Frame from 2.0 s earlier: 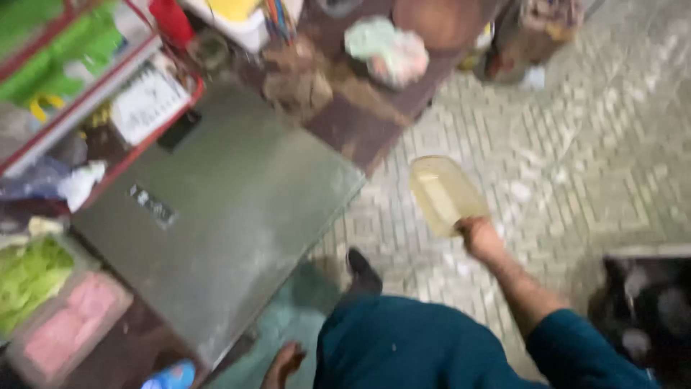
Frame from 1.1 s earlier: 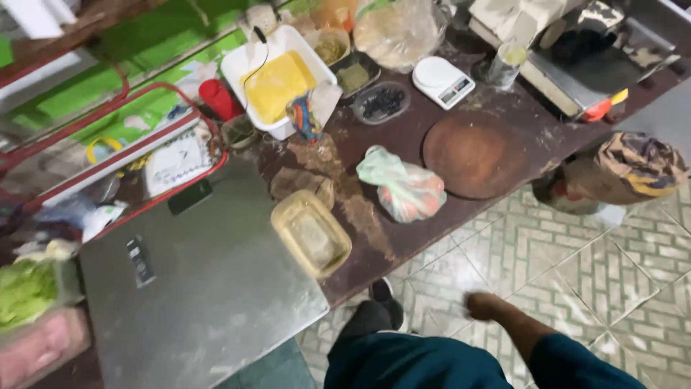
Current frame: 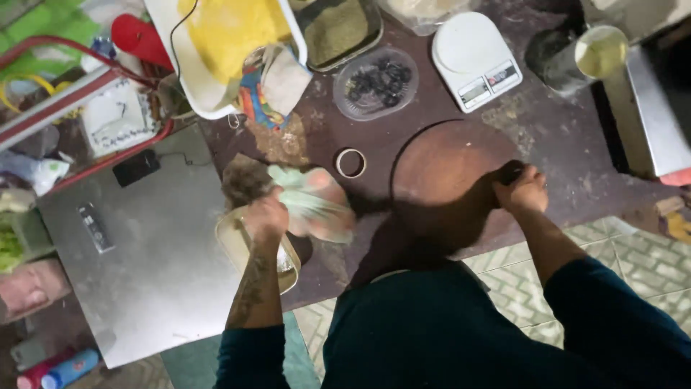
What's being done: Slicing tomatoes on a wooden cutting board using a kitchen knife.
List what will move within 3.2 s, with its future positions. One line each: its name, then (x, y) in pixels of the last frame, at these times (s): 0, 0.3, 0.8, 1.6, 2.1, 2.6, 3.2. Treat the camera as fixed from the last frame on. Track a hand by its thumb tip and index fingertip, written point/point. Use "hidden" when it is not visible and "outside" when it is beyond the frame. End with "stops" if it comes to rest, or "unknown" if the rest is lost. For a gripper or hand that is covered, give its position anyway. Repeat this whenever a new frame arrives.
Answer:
beige translucent plastic container: (246, 251) (246, 251) (246, 251) (246, 251) (261, 250) (253, 252) (253, 252)
green plastic bag of tomatoes: (313, 203) (287, 184) (284, 190) stops
round wooden cutting board: (459, 186) (403, 179) (408, 187) stops
small tape roll: (350, 163) (350, 163) (343, 162) (250, 264) outside hidden hidden
left hand: (280, 197)/(276, 210) (281, 212)/(278, 204) (276, 250)/(265, 226) (222, 311)/(223, 298) outside outside (163, 300)/(162, 293)
right hand: (490, 183)/(525, 167) (434, 169)/(447, 146) (347, 183)/(335, 174) (239, 294)/(238, 287) (277, 264)/(270, 248) (344, 318)/(351, 310) (254, 133)/(280, 125)

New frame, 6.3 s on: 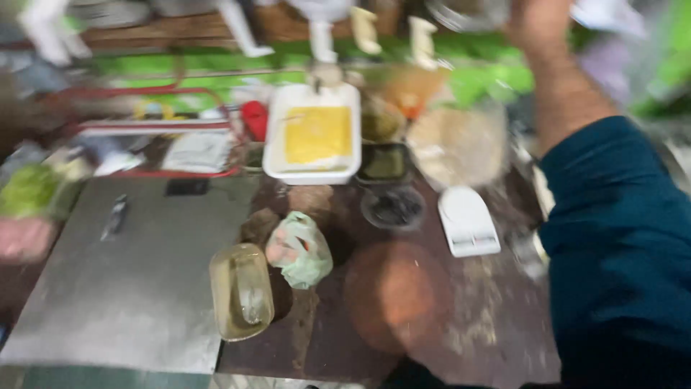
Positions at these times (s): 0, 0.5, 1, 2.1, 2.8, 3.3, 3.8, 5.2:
green plastic bag of tomatoes: (299, 250) (299, 250) (299, 250) (297, 268) (306, 262) (313, 259) stops
blue and orange patterned cloth: hidden hidden outside (181, 288) stops
kitchen knife with cream handle: (365, 30) (371, 39) (377, 49) (427, 371) (483, 371) (464, 357) (414, 277) (414, 331)
red tomato: hidden hidden hidden hidden hidden (307, 288) (370, 302) (404, 305)
right hand: (511, 22)/(521, 10) (428, 98)/(418, 91) (381, 57)/(371, 61) outside outside (465, 384)/(475, 377) (425, 298)/(437, 286) (427, 358)/(434, 352)

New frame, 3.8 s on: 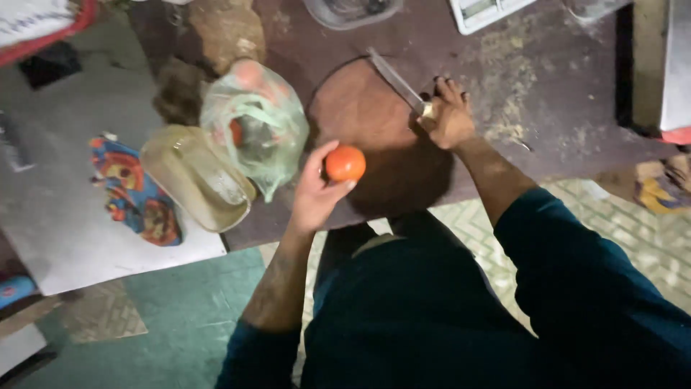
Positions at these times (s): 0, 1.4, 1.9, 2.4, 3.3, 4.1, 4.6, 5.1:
kitchen knife with cream handle: (406, 91) (415, 160) (412, 151) (386, 128) (383, 123) (383, 124) (379, 125) (401, 152)
red tomato: (344, 164) (396, 141) (392, 143) (388, 143) (387, 139) (383, 135) (381, 138) (385, 143)
left hand: (353, 182)/(337, 144) (395, 154)/(395, 127) (391, 156)/(391, 135) (389, 151)/(386, 129) (391, 150)/(386, 131) (387, 143)/(380, 128) stops
right hand: (424, 117)/(438, 95) (434, 186)/(441, 176) (429, 186)/(442, 182) (411, 172)/(415, 158) (405, 158)/(416, 156) (409, 171)/(419, 161) (407, 170)/(412, 160) (422, 180)/(430, 169)

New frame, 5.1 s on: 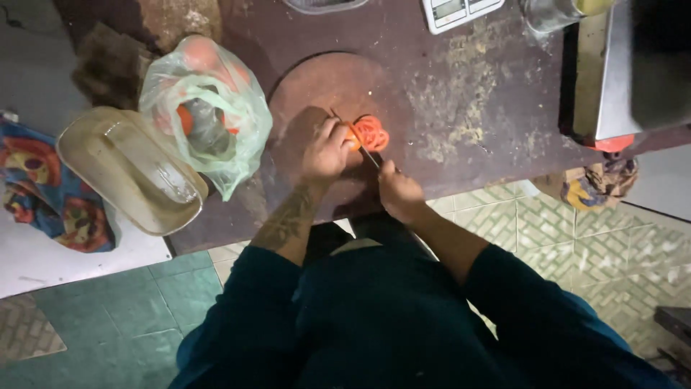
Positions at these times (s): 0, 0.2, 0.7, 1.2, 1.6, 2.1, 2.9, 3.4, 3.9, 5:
kitchen knife with cream handle: (363, 148) (372, 154) (360, 144) (372, 157) (343, 128) (370, 164) (346, 139) (356, 155) (346, 140) (337, 134)
red tomato: (350, 139) (348, 138) (344, 137) (343, 139) (341, 138) (342, 137) (338, 137) (340, 143) stops
left hand: (351, 142)/(346, 126) (351, 150)/(344, 127) (347, 144)/(343, 123) (348, 148)/(340, 129) (346, 146)/(339, 125) (348, 146)/(339, 128) (345, 147)/(336, 129) (343, 152)/(339, 135) (344, 150)/(337, 131) (341, 150)/(333, 137)
right hand: (384, 177)/(391, 166) (388, 189)/(401, 180) (376, 172)/(386, 162) (393, 192)/(403, 182) (370, 165)/(377, 153) (392, 198)/(401, 189) (369, 170)/(375, 158) (380, 186)/(391, 175) (372, 178)/(381, 164) (368, 175)/(370, 156)

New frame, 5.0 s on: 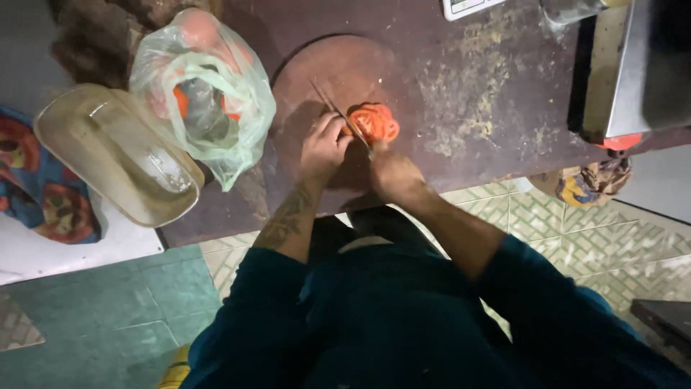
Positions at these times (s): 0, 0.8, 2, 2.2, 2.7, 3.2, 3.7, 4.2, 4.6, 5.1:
kitchen knife with cream handle: (345, 120) (366, 141) (389, 159) (345, 146) (309, 178) (429, 164) (401, 145) (397, 156) (388, 149) (392, 174)
red tomato: (345, 129) (345, 127) (306, 129) (306, 129) (306, 129) (385, 155) stops
pile of tomato slices: (374, 122) (374, 122) (378, 120) (333, 126) (141, 169) (150, 166) stops
left hand: (351, 137)/(344, 123) (351, 134)/(345, 120) (396, 127)/(379, 98) (343, 125)/(319, 105) (172, 137)/(151, 119) (392, 168)/(389, 147) (411, 181)/(388, 124) (411, 177)/(390, 125) (412, 175)/(388, 123) (408, 180)/(384, 130)
right hand: (376, 165)/(379, 144) (385, 181)/(398, 172) (380, 176)/(392, 165) (342, 183)/(353, 162) (344, 210)/(347, 189) (438, 198)/(436, 203) (408, 178)/(403, 186) (404, 193)/(401, 190) (393, 199)/(396, 197) (395, 199)/(399, 188)

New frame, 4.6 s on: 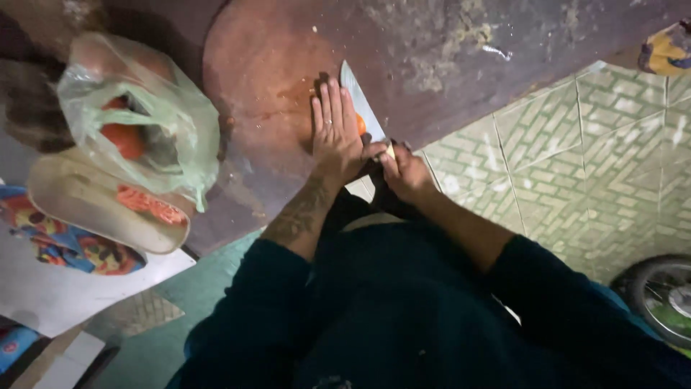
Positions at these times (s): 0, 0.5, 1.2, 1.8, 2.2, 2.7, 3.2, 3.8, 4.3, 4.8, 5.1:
green plastic bag of tomatoes: (140, 116) (140, 116) (140, 116) (140, 116) (154, 116) (138, 127) stops
kitchen knife with cream handle: (365, 112) (373, 144) (380, 161) (286, 209) (376, 146) (339, 128) (378, 128) (368, 126) (340, 131) (294, 100) (360, 135)
red tomato: (358, 125) (359, 127) (255, 152) stops
red tomato: hidden hidden hidden hidden hidden (288, 152) (318, 124) (304, 116) (311, 127) (304, 128) (303, 132)
left hand: (385, 147)/(341, 92) (383, 154)/(341, 101) (381, 149)/(340, 104) (150, 212)/(116, 193) (175, 143)/(154, 130) (281, 153)/(268, 111) (326, 142)/(302, 100) (312, 143)/(294, 110) (323, 143)/(304, 110) (315, 145)/(300, 111) (317, 151)/(294, 116)
right hand: (386, 169)/(391, 163) (383, 173)/(387, 156) (400, 180)/(410, 168) (338, 224)/(339, 214) (412, 177)/(431, 164) (377, 169)/(386, 151) (408, 171)/(416, 157) (398, 167)/(411, 151) (373, 170)/(383, 156) (340, 127)/(345, 122) (395, 162)/(402, 155)

